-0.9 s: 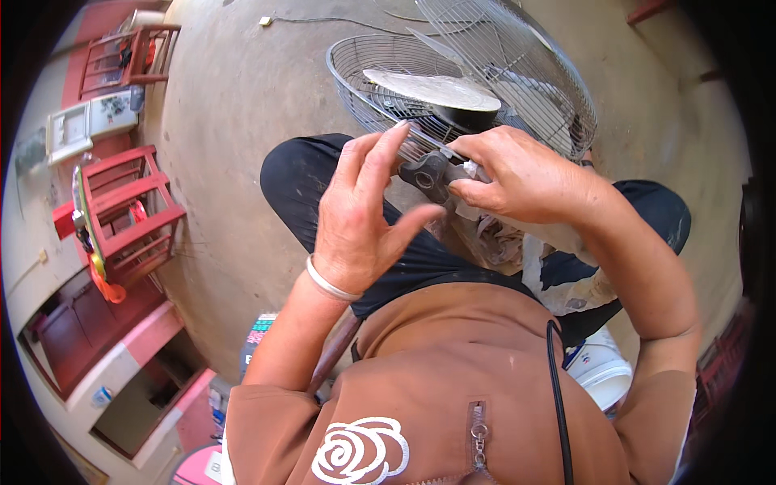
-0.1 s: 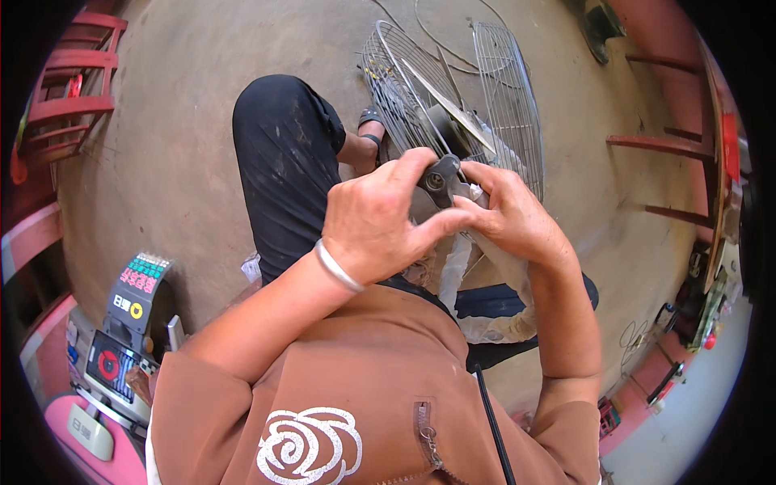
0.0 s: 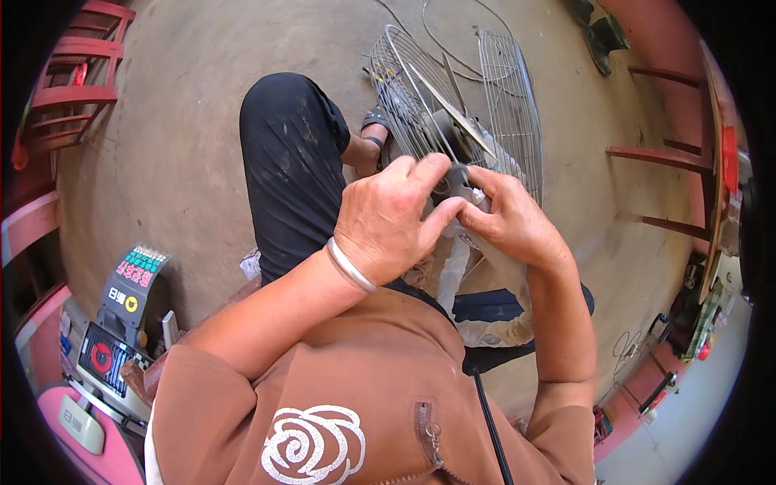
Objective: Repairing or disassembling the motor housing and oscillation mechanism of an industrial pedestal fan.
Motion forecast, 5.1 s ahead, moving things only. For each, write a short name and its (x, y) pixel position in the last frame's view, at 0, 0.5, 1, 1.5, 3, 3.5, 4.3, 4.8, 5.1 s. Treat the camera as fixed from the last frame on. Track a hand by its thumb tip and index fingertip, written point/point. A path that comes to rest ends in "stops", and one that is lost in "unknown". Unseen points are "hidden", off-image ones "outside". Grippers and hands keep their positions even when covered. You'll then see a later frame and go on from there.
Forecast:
metal pedestal fan with wire cage: (456, 131) (456, 131) (455, 133) (455, 135) (448, 135) (452, 139) (455, 139) (466, 148) (471, 154)
black three-lobed knob: (451, 181) (439, 181) (437, 183) (433, 182) (432, 189) (428, 185) (422, 180) (429, 189) (422, 182)
left hand: (447, 205)/(442, 166) (448, 201)/(432, 154) (417, 201)/(448, 155) (441, 209)/(436, 150) (400, 187)/(444, 158) (419, 203)/(453, 180) (410, 200)/(417, 140) (401, 194)/(451, 170) (403, 202)/(447, 150)
right hand: (455, 206)/(454, 186) (455, 209)/(454, 189) (453, 209)/(449, 187) (451, 207)/(451, 186) (446, 207)/(442, 190) (443, 208)/(441, 184) (438, 210)/(435, 186) (435, 209)/(430, 180) (436, 213)/(431, 181)

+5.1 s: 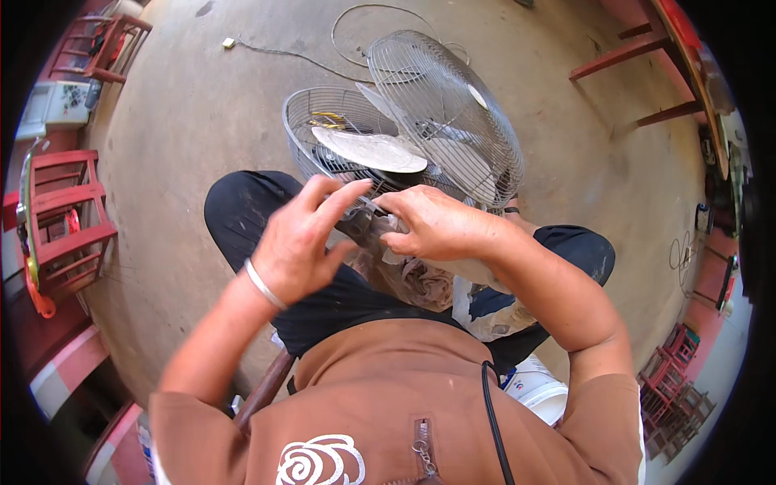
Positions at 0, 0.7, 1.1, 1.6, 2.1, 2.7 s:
black three-lobed knob: (359, 222) (358, 224) (363, 220) (345, 226) (339, 236) (376, 249)
left hand: (353, 245)/(364, 184) (351, 242)/(358, 208) (334, 226)/(359, 192) (343, 241)/(300, 195) (293, 164)/(317, 175) (350, 226)/(342, 176)
right hand: (393, 239)/(379, 210) (392, 239)/(380, 215) (390, 234)/(382, 211) (384, 241)/(374, 214) (383, 251)/(375, 222) (418, 260)/(407, 233)

